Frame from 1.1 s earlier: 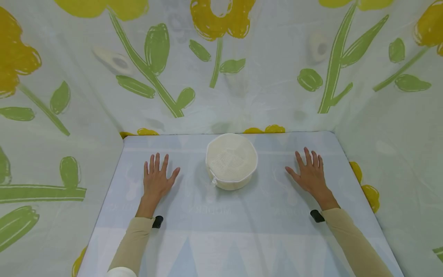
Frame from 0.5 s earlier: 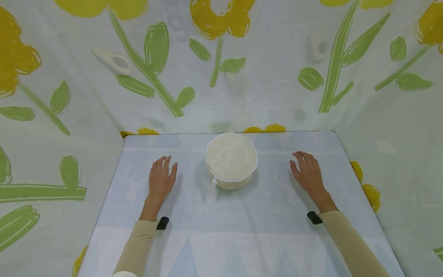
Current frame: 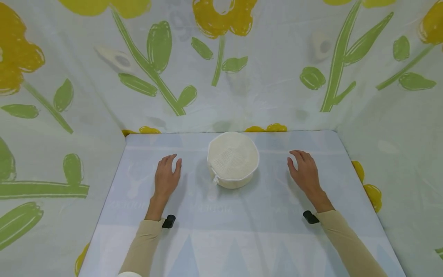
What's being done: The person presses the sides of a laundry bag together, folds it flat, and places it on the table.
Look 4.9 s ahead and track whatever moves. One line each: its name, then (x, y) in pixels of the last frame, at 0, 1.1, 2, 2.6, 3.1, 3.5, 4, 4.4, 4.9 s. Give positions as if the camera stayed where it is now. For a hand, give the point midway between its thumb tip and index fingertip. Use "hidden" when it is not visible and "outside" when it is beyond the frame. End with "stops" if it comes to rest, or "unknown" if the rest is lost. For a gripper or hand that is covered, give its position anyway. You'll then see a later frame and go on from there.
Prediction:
round white mesh laundry bag: (233, 158) (233, 158) (233, 158) (234, 160) (235, 164) (238, 168) (240, 174) (241, 178) (241, 180)
left hand: (177, 159) (191, 154) (204, 152) (209, 154) (209, 159) (211, 164) (214, 169) (216, 174) (216, 177)
right hand: (289, 157) (275, 154) (261, 152) (255, 154) (258, 157) (261, 161) (263, 165) (263, 170) (264, 174)

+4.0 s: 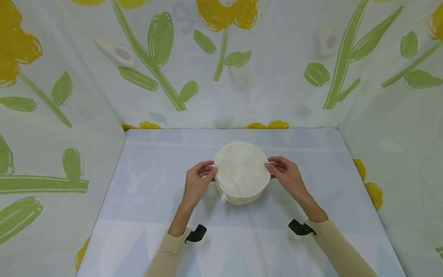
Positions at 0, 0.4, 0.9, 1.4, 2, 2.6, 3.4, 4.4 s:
round white mesh laundry bag: (242, 171) (242, 175) (242, 178) (241, 179) (240, 182) stops
left hand: (215, 166) (217, 171) (218, 174) (218, 176) (217, 179) (217, 181) (218, 181) (228, 187)
right hand: (265, 163) (265, 167) (265, 171) (263, 174) (261, 176) (259, 178) (257, 176) (248, 184)

